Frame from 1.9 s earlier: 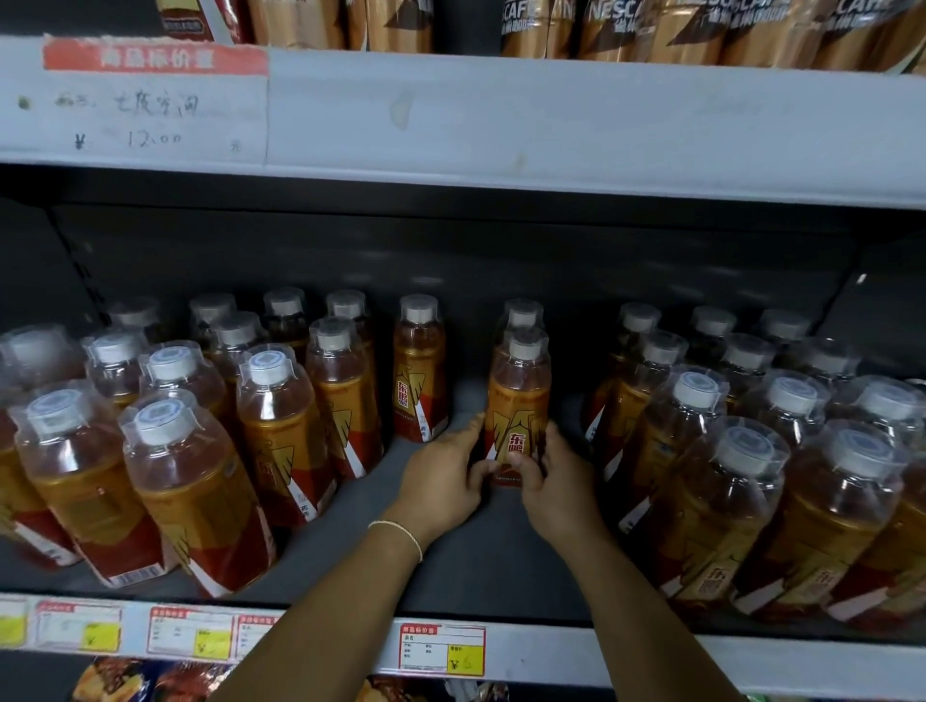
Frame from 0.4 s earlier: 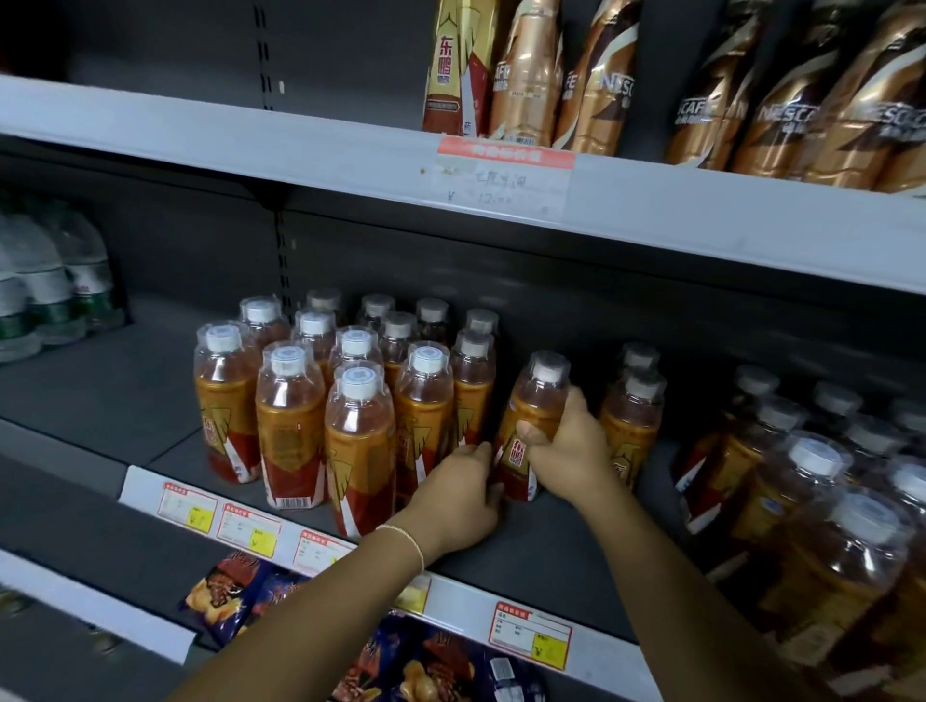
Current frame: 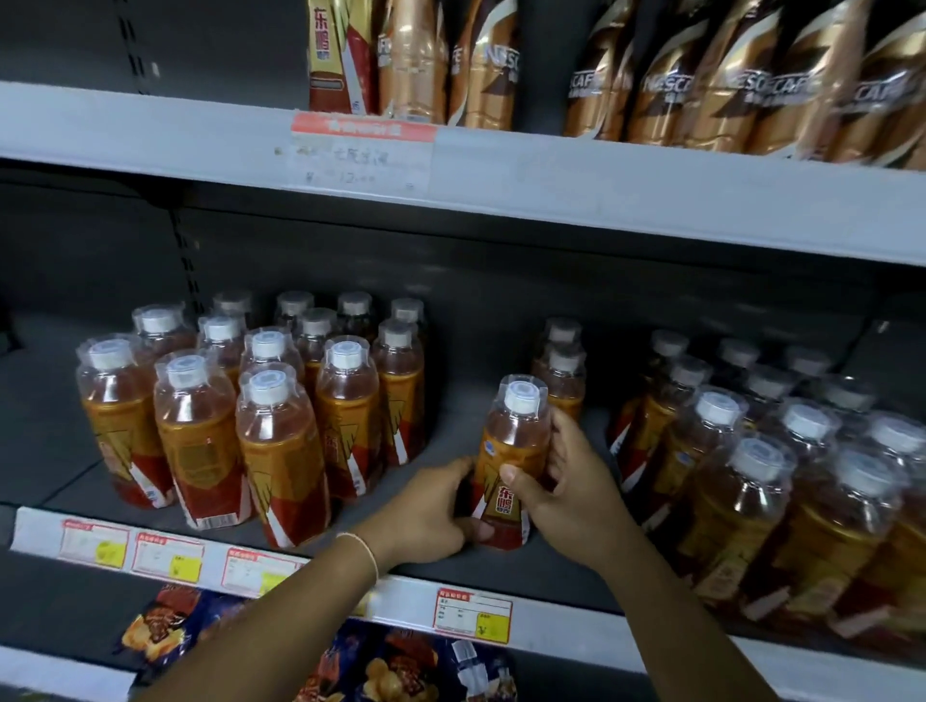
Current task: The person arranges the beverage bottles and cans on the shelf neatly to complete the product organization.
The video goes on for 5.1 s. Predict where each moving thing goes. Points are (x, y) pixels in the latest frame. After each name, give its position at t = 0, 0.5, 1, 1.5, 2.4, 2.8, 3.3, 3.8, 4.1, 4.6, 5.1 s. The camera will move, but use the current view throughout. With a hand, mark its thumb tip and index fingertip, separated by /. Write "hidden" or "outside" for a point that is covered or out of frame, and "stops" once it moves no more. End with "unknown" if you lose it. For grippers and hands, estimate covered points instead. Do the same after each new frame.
amber energy drink bottle: (511, 463) (559, 461) (556, 457) (556, 452) (560, 436) stops
amber energy drink bottle: (282, 457) (282, 457) (282, 457) (282, 457) (279, 433) (292, 446) (408, 475) (521, 490) (554, 493) stops
left hand: (491, 527)/(496, 470) (540, 524)/(542, 466) (535, 519)/(530, 452) (535, 513)/(519, 444) (294, 469)/(323, 428) (202, 465)/(232, 428) (377, 536)/(381, 480) (503, 559)/(491, 495) (539, 560)/(528, 497) (538, 572)/(529, 502) (538, 573)/(527, 497)
right hand: (501, 474)/(522, 403) (548, 496)/(574, 449) (548, 508)/(573, 456) (550, 502)/(571, 455) (351, 491)/(373, 448) (247, 495)/(318, 430) (382, 529)/(411, 450) (508, 565)/(538, 489) (547, 555)/(568, 497) (552, 555)/(572, 495) (553, 552)/(574, 492)

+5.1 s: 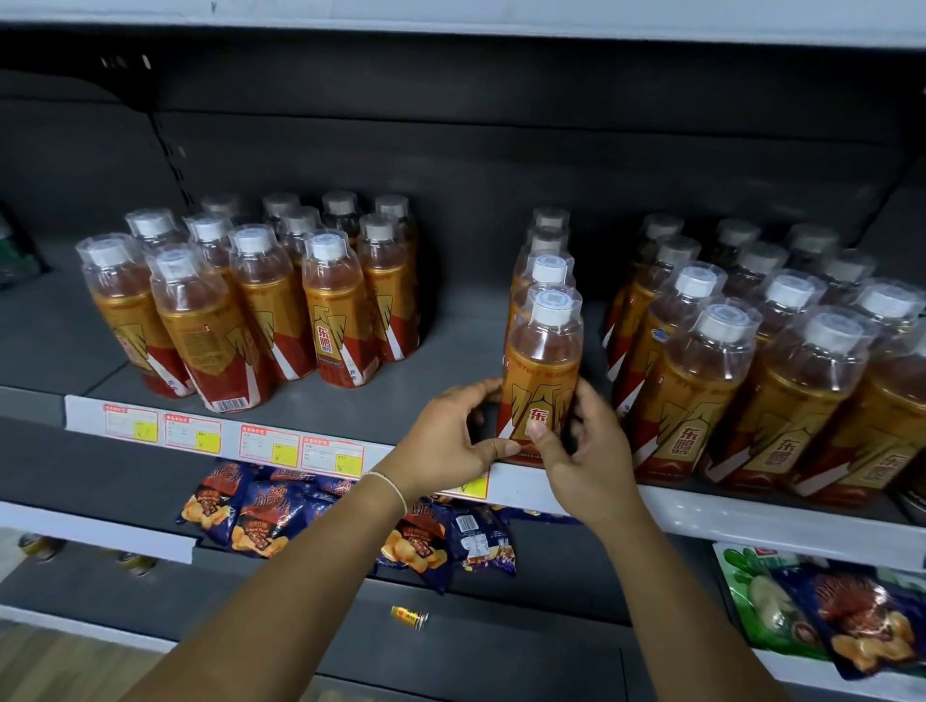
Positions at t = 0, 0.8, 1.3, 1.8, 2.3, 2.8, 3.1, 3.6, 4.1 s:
amber energy drink bottle: (544, 240) (544, 240) (544, 240) (556, 243) (576, 242) (584, 242) (587, 242) (585, 243) (574, 260)
amber energy drink bottle: (534, 275) (534, 275) (534, 275) (549, 273) (570, 270) (579, 271) (581, 271) (578, 274) (570, 292)
amber energy drink bottle: (537, 304) (537, 304) (537, 304) (555, 302) (579, 302) (589, 303) stops
amber energy drink bottle: (540, 376) (541, 381) (538, 381) (554, 384) (577, 386) (586, 387) (589, 386) (590, 387) (596, 383)
left hand: (515, 442)/(508, 380) (494, 264)/(545, 293) (508, 267)/(538, 295) (520, 267)/(556, 296) (540, 268)/(592, 291) (550, 267)/(612, 287) (548, 267)/(615, 287) (545, 279)/(567, 307) (554, 328)/(586, 322)
right hand: (529, 425)/(552, 374) (515, 438)/(558, 424) (500, 443)/(552, 443) (517, 446)/(566, 441) (547, 435)/(591, 426) (551, 441)/(598, 437) (558, 439)/(611, 418) (559, 442)/(614, 422) (567, 443)/(602, 442)

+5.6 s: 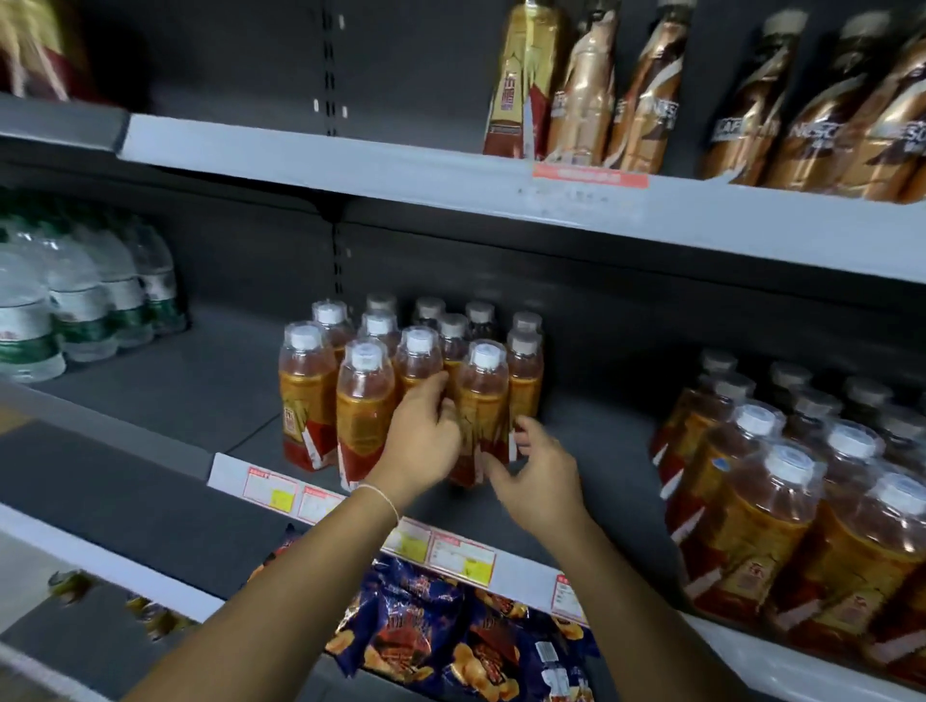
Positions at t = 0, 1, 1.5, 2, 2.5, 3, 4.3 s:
amber energy drink bottle: (482, 411) (597, 432) (598, 388) (594, 374) (597, 356) stops
amber energy drink bottle: (524, 384) (524, 384) (524, 384) (524, 384) (524, 384) (513, 396) (590, 418)
left hand: (446, 400)/(447, 371) (561, 405)/(552, 449) (547, 412)/(567, 420) (545, 420)/(558, 420) (536, 420)/(545, 408) (476, 404)/(487, 394) (546, 413)/(562, 427)
right hand: (482, 454)/(513, 420) (567, 475)/(596, 447) (573, 430)/(597, 421) (571, 421)/(597, 413) (573, 418)/(611, 413) (492, 438)/(518, 405) (573, 457)/(603, 433)

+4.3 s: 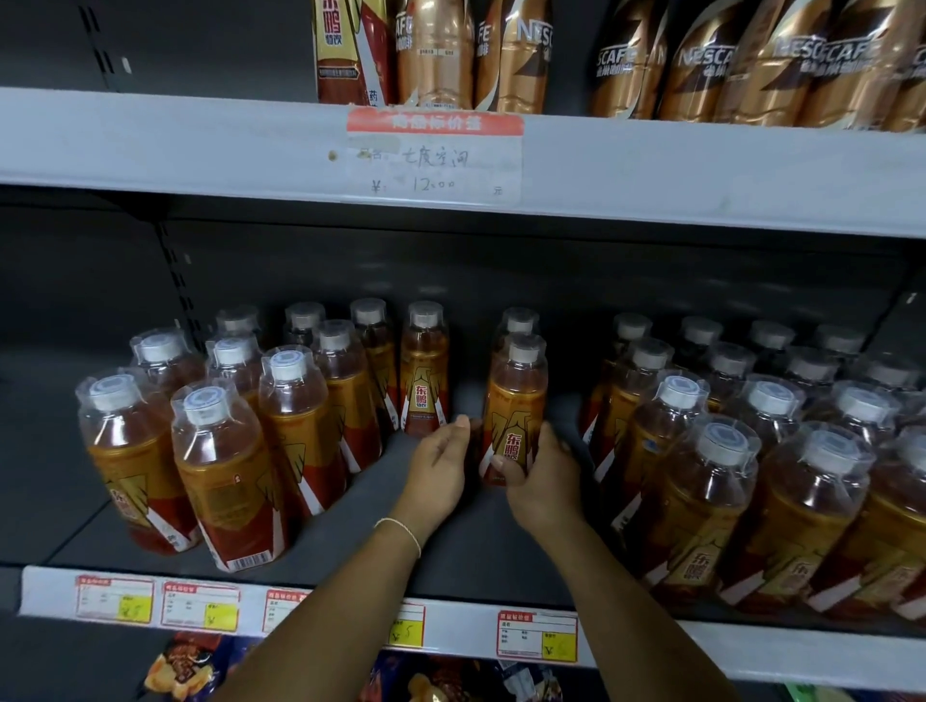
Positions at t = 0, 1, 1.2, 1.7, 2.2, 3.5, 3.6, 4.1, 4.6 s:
amber energy drink bottle: (514, 410) (514, 407) (510, 387) stops
amber energy drink bottle: (424, 369) (424, 369) (424, 369) (400, 368) (405, 442) (516, 447) (518, 446) (518, 447) (515, 436)
left hand: (464, 417)/(485, 426) (467, 424)/(483, 429) (410, 431)/(409, 400) (378, 447)/(372, 400) (407, 494)/(409, 436) (501, 507)/(491, 446) (501, 508)/(492, 447) (502, 507)/(488, 446) (398, 467)/(405, 426)
right hand: (501, 457)/(529, 423) (499, 453)/(535, 421) (459, 437)/(475, 413) (410, 381)/(436, 374) (408, 461)/(437, 404) (512, 492)/(540, 451) (511, 492)/(539, 451) (510, 491)/(537, 450) (431, 494)/(435, 470)

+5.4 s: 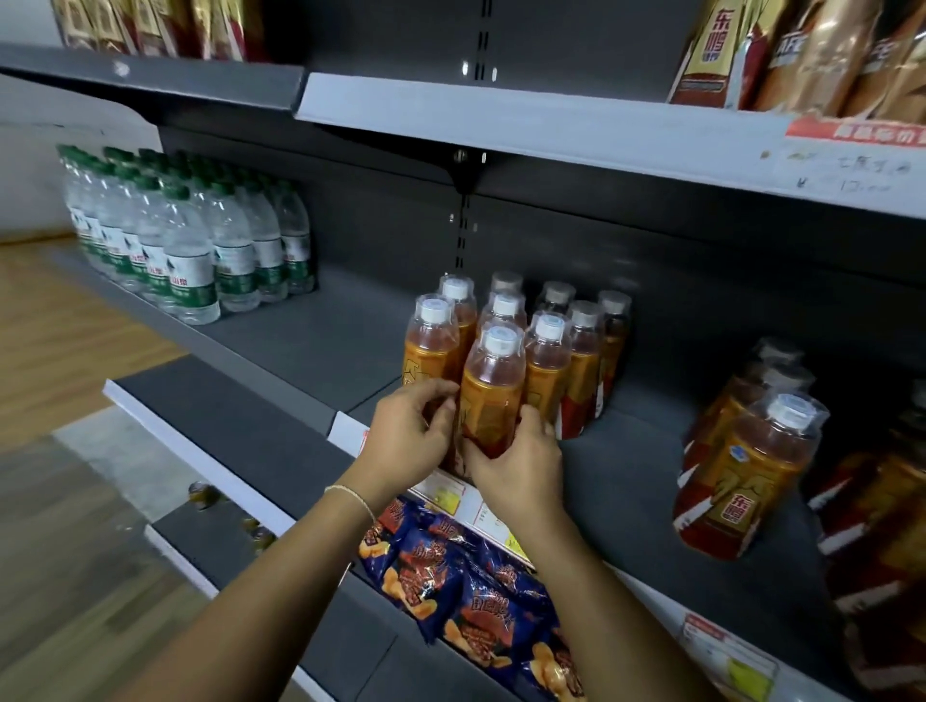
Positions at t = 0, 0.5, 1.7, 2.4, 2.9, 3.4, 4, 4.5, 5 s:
amber energy drink bottle: (752, 379) (752, 379) (752, 379) (752, 379) (752, 379) (763, 367) (763, 368) (780, 373) (803, 380)
amber energy drink bottle: (741, 423) (741, 423) (741, 423) (741, 423) (741, 423) (748, 398) (750, 399) (765, 404) (785, 409)
amber energy drink bottle: (745, 478) (745, 478) (745, 478) (745, 478) (745, 478) (747, 437) (749, 437) (766, 444) (785, 452)
amber energy drink bottle: (489, 398) (568, 444) (744, 522) (741, 524) (746, 526) (729, 523) (725, 523) (750, 533) (776, 545)
left hand: (448, 399)/(459, 385) (538, 492)/(550, 447) (731, 597)/(723, 527) (678, 545)/(701, 519) (705, 389)/(768, 430) (711, 388)/(733, 415) (708, 389)/(732, 421) (727, 396)/(756, 429) (749, 404)/(782, 439)
right hand: (459, 439)/(506, 414) (562, 497)/(584, 427) (720, 578)/(755, 529) (726, 580)/(765, 535) (725, 590)/(769, 541) (712, 581)/(757, 550) (700, 571)/(759, 550) (728, 581)/(792, 561) (751, 594)/(826, 580)

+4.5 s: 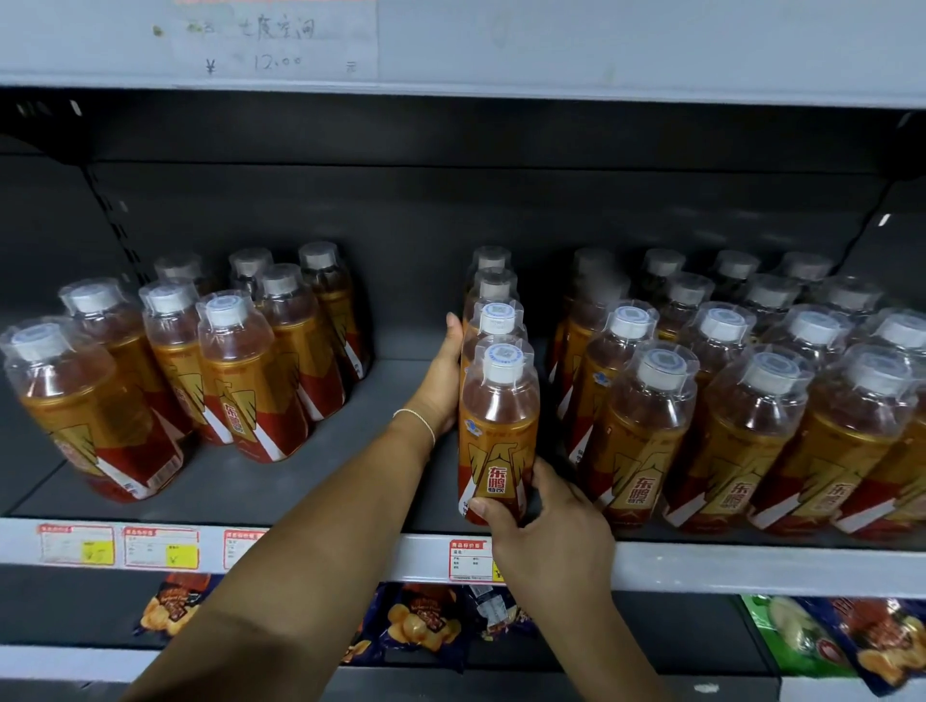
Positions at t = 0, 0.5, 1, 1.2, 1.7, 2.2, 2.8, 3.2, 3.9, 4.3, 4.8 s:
amber energy drink bottle: (488, 279) (505, 280) (519, 279) (519, 280) (519, 282) (519, 282) (519, 282) (519, 282) hidden hidden hidden
amber energy drink bottle: (483, 313) (500, 311) (515, 310) (514, 310) (514, 313) (514, 313) (514, 313) (514, 313) hidden hidden hidden
amber energy drink bottle: (486, 352) (504, 352) (521, 351) (520, 350) (521, 351) (522, 352) (521, 352) (520, 352) hidden hidden hidden
amber energy drink bottle: (498, 434) (519, 435) (536, 434) (533, 433) (536, 432) (535, 431) (537, 432) (537, 431) hidden hidden hidden
amber energy drink bottle: (253, 378) (253, 378) (253, 378) (253, 378) (253, 378) (253, 378) (253, 378) (253, 378) (253, 378) (258, 379) (295, 376)
left hand: (452, 316)/(493, 335) (471, 317)/(514, 336) (485, 318)/(541, 332) (486, 318)/(540, 334) (483, 345)/(538, 356) (487, 349)/(540, 360) (486, 350)/(538, 362) (493, 374)/(532, 385) (432, 365)/(445, 367) (187, 376)/(216, 405) (211, 414)/(221, 380)
right hand: (475, 494)/(526, 446) (496, 495)/(551, 449) (513, 497)/(566, 455) (512, 512)/(565, 472) (513, 506)/(562, 479) (514, 515)/(563, 487) (517, 493)/(566, 461) (518, 488)/(563, 469) (438, 456)/(449, 445) (281, 449)/(314, 405) (244, 431)/(293, 400)

